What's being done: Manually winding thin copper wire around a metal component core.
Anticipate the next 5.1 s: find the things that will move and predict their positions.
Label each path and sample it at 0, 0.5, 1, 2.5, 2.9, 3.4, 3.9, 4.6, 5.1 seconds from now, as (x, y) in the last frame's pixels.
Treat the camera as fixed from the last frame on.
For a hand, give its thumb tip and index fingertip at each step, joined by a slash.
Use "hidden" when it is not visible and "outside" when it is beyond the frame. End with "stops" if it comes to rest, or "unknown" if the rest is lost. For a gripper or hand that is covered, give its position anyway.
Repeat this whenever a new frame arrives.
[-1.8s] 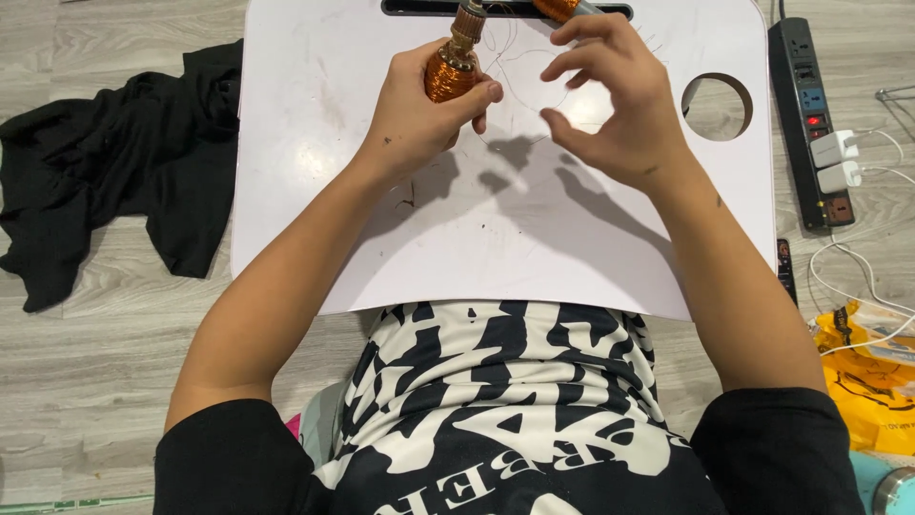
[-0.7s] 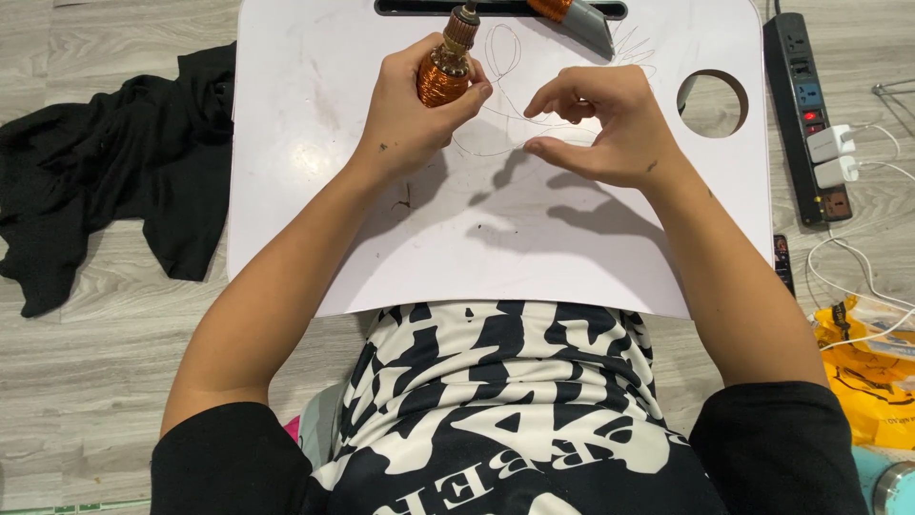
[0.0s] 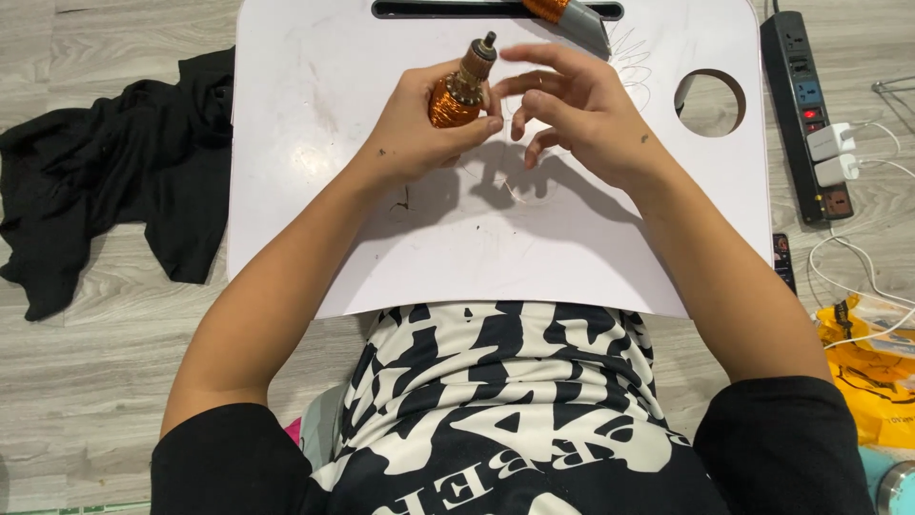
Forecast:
copper-wound motor armature: (460, 92) (467, 95) (461, 87) (449, 79) (445, 78) (442, 77) (447, 80) stops
left hand: (499, 127)/(493, 111) (509, 135)/(496, 122) (504, 128)/(485, 115) (494, 110)/(475, 107) (490, 108)/(473, 100) (488, 106)/(467, 97) (490, 109)/(475, 105) stops
right hand: (526, 106)/(503, 54) (540, 74)/(561, 68) (573, 52)/(546, 68) (578, 98)/(573, 65) (560, 117)/(583, 111) (567, 109)/(582, 110) (592, 55)/(586, 42) (596, 69)/(616, 112) (595, 86)/(564, 51)

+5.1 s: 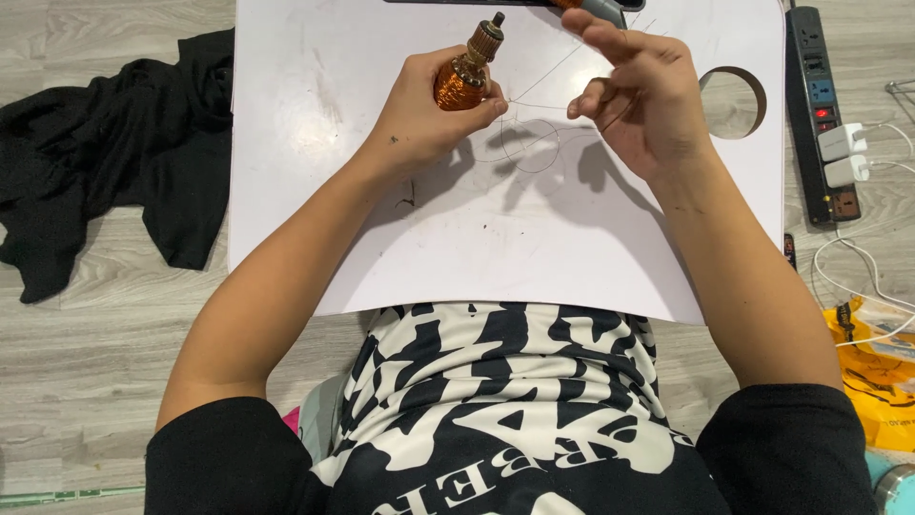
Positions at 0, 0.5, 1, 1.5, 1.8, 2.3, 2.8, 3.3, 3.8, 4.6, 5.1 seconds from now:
copper-wound motor armature: (465, 74) (470, 77) (471, 81) (474, 83) (477, 87) (478, 88) (478, 88) (484, 100) (488, 95) (494, 92) (493, 100)
thin copper wire strand: (538, 109) (541, 112) (540, 115) (529, 119) (530, 120) (527, 124) (524, 125) (527, 132) (529, 132) (529, 141) (531, 143)
left hand: (505, 107)/(490, 99) (506, 109)/(495, 99) (506, 113)/(498, 95) (510, 117)/(502, 99) (512, 121)/(504, 102) (513, 124)/(506, 102) (513, 127)/(508, 101) (519, 141)/(503, 118) (517, 137)/(509, 110) (520, 136)/(515, 112) (520, 142)/(511, 118)
right hand: (614, 79)/(584, 42) (612, 50)/(618, 79) (638, 49)/(659, 81) (533, 119)/(540, 112) (540, 113)/(544, 112) (532, 120)/(533, 117) (526, 121)/(527, 120) (527, 114)/(524, 113) (533, 129)/(536, 120) (541, 129)/(538, 115) (539, 132)/(544, 111)

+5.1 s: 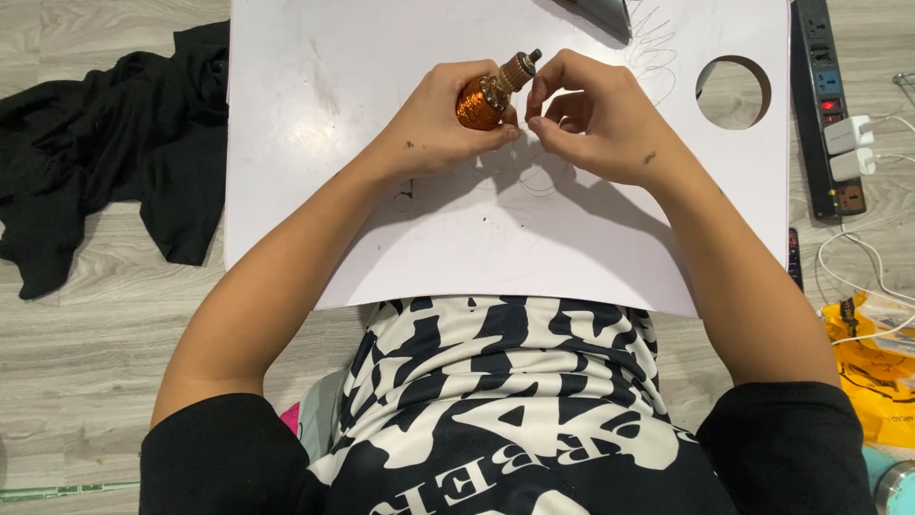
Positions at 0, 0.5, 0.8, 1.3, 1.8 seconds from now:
right hand: (536, 129)/(541, 107) (535, 151)/(521, 104) (563, 144)/(539, 85) (569, 132)/(580, 119) (580, 90)/(594, 93)

